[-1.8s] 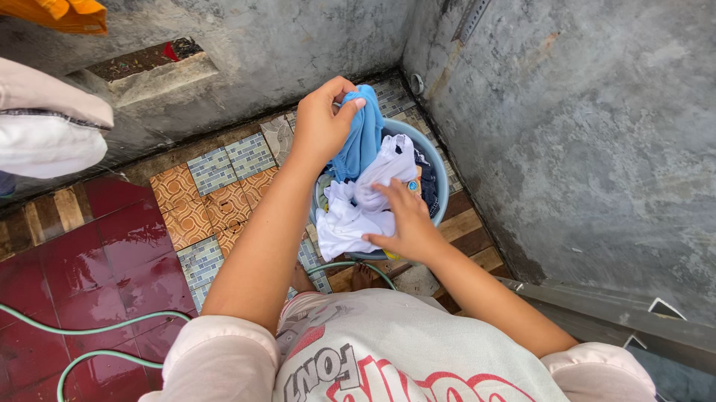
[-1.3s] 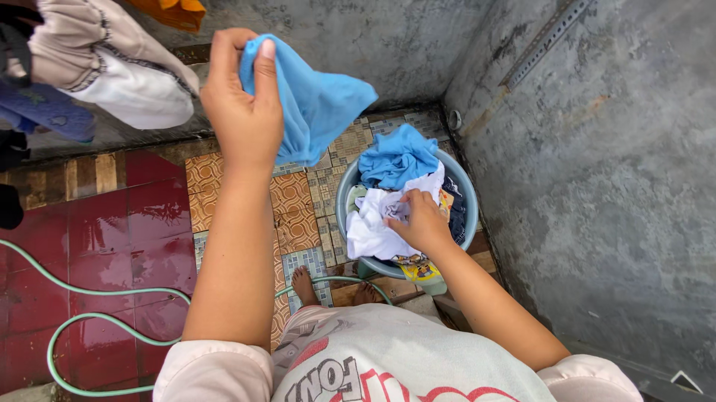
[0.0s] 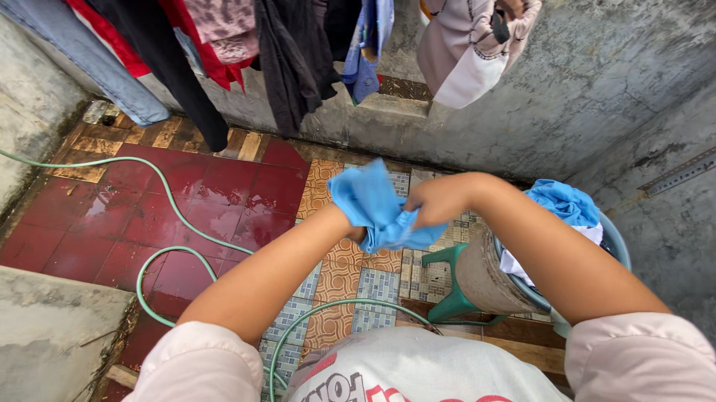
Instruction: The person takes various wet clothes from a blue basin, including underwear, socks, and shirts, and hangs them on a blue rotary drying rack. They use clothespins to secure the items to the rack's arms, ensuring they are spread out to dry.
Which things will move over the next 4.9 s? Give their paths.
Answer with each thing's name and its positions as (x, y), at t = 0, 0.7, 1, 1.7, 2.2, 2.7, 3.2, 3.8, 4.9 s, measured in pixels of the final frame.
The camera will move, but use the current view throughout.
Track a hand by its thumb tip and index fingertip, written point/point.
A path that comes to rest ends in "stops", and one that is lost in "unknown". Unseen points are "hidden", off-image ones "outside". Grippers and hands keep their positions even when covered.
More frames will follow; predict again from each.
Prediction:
light blue shorts: (380, 210) (346, 135) (357, 151) (497, 141) (601, 8) (429, 54) (398, 59) (382, 5) (381, 72)
left hand: (388, 228)/(380, 222) (322, 179)/(309, 137) (334, 194)/(318, 177) (483, 81)/(466, 85) outside outside outside outside (537, 239)/(548, 231)
right hand: (402, 223)/(403, 221) (378, 193)/(389, 179) (375, 199)/(394, 169) (568, 61)/(560, 65) outside outside outside outside (545, 291)/(590, 269)

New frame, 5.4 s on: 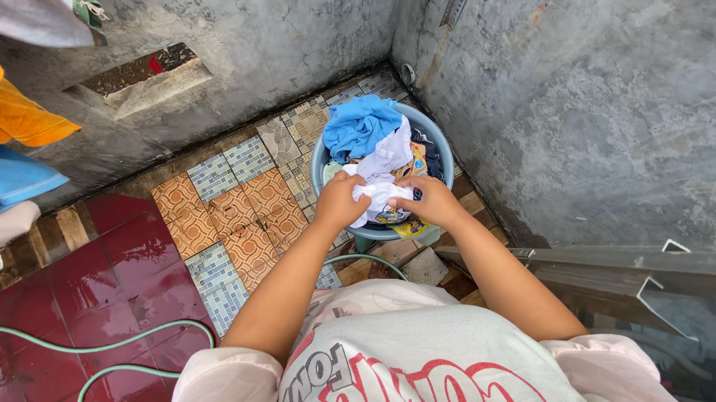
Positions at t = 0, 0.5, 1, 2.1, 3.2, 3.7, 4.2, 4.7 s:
beige cartoon-print shorts: (414, 164) (410, 163) (480, 144) (104, 189) (176, 253) (124, 155) (105, 137) (136, 225)
white garment with dark trim: (378, 198) (371, 196) (340, 189) stops
left hand: (366, 200)/(364, 185) (354, 201)/(353, 187) (448, 163)/(447, 131) (35, 251)/(68, 203) (119, 269)/(107, 265) (67, 213)/(59, 183) (8, 183)/outside (29, 183)/(48, 162)
right hand: (392, 206)/(399, 185) (432, 151)/(426, 156) (512, 68)/(509, 72) (161, 151)/(124, 160) (165, 248)/(149, 227) (141, 135)/(110, 128) (114, 98)/(65, 65) outside/(35, 131)

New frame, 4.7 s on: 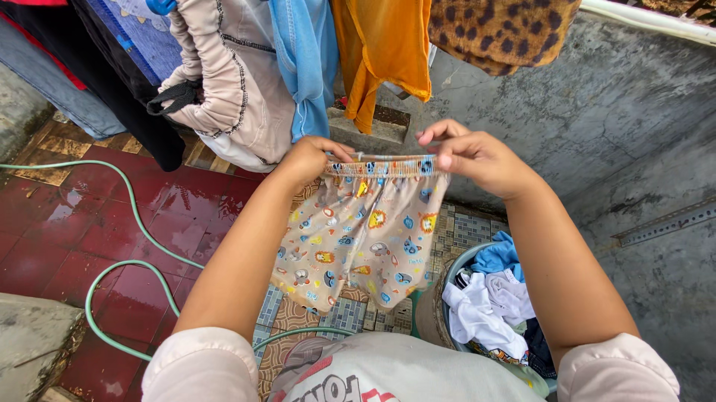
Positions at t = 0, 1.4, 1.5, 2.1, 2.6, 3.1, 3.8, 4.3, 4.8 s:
beige cartoon-print shorts: (360, 229) (364, 119) (348, 108) (382, 84) (414, 107) stops
light blue printed T-shirt: (499, 256) (499, 256) (499, 256) (499, 256) (499, 256) (499, 256) (499, 256) (544, 277) (640, 329)
pale lavender garment: (509, 295) (509, 295) (509, 295) (509, 295) (509, 295) (509, 295) (561, 310) stops
white garment with dark trim: (479, 316) (479, 316) (479, 316) (479, 316) (479, 316) (479, 316) (508, 345) (526, 354) (538, 335)
left hand: (331, 160)/(351, 158) (302, 9)/(313, 21) (289, 13)/(304, 18) (259, 20)/(280, 25) (270, 60)/(242, 28) (501, 291)/(519, 286) (481, 345)/(496, 338) (521, 316)/(519, 299) (624, 278)/(613, 267)
right hand: (437, 162)/(438, 172) outside/(395, 3) outside outside (357, 100)/(356, 37) (546, 302)/(568, 274) (536, 315)/(552, 309) (547, 292)/(549, 293) (632, 338)/(679, 297)

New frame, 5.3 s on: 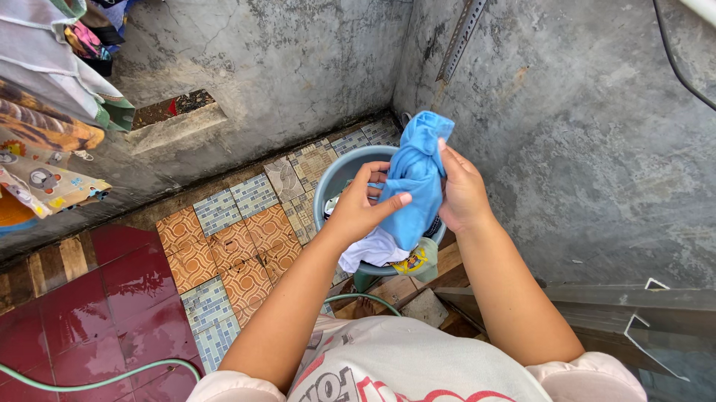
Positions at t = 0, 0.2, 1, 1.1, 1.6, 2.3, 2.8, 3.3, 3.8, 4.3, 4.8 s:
light blue printed T-shirt: (416, 179) (412, 182) (211, 266) (197, 306) (71, 318) outside (71, 276) (94, 322) (71, 356) (101, 312) (129, 270)
left hand: (407, 200)/(389, 164) (397, 196)/(391, 175) (192, 240)/(217, 245) (167, 250)/(185, 246) (47, 307)/(59, 300) (69, 346)/(76, 351) (106, 345)/(30, 322) (22, 332)/(47, 310) (169, 292)/(186, 279) (99, 308)/(125, 288) outside/(33, 281)
right hand: (442, 145)/(419, 149) (441, 148)/(414, 148) (243, 253)/(238, 248) (209, 278)/(199, 268) (120, 247)/(122, 253) outside outside/(3, 214) (187, 212)/(182, 216) (120, 317)/(115, 312) (113, 265)/(93, 260) (165, 234)/(162, 234)

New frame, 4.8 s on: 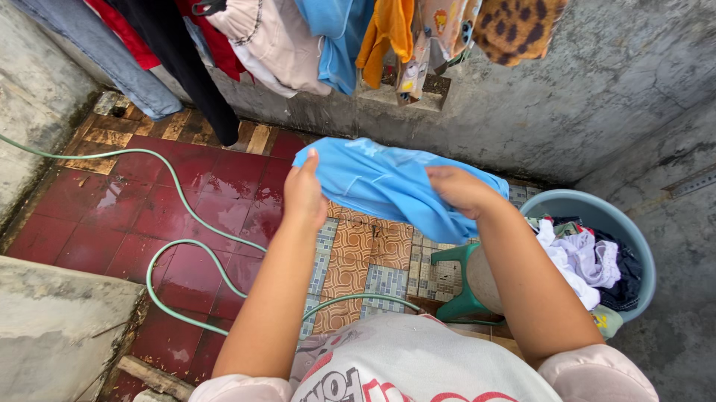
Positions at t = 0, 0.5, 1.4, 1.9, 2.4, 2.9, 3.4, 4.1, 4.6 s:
light blue printed T-shirt: (397, 186) (530, 130) outside (565, 7) (562, 13) (557, 9) (446, 49) (415, 6) (470, 37)
left hand: (312, 147)/(326, 152) (496, 147)/(491, 125) outside outside outside outside outside outside outside
right hand: (418, 177)/(407, 175) (566, 76)/(571, 64) outside outside outside outside outside (416, 32)/(418, 22) (509, 74)/(502, 75)

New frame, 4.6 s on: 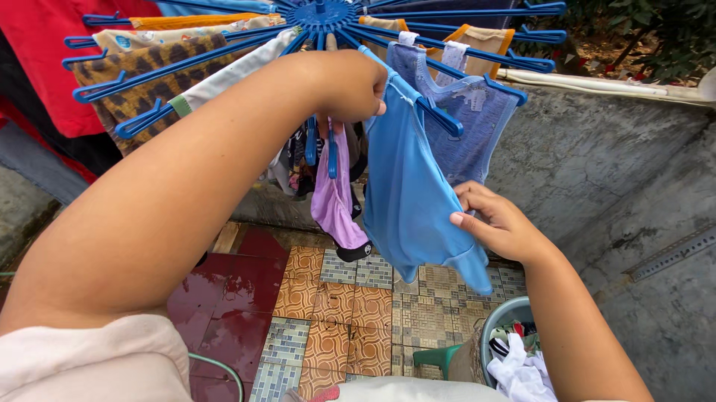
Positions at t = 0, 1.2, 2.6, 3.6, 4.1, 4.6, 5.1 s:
light blue printed T-shirt: (414, 190) (381, 162) (375, 150) (398, 162) (423, 193) stops
pale lavender garment: (615, 394) (615, 394) (615, 394) (615, 394) (615, 394) (566, 391) outside
white garment with dark trim: (517, 371) (517, 371) (517, 371) (517, 371) (517, 371) outside outside
left hand: (376, 111)/(365, 104) (387, 65)/(388, 65) (353, 68)/(368, 56) (359, 57)/(371, 51) (444, 170)/(453, 121) outside/(546, 401) outside/(532, 401)
right hand: (453, 219)/(448, 216) (390, 169)/(391, 160) (364, 93)/(361, 62) (450, 183)/(467, 178) (557, 266)/(559, 233) outside/(565, 369) outside

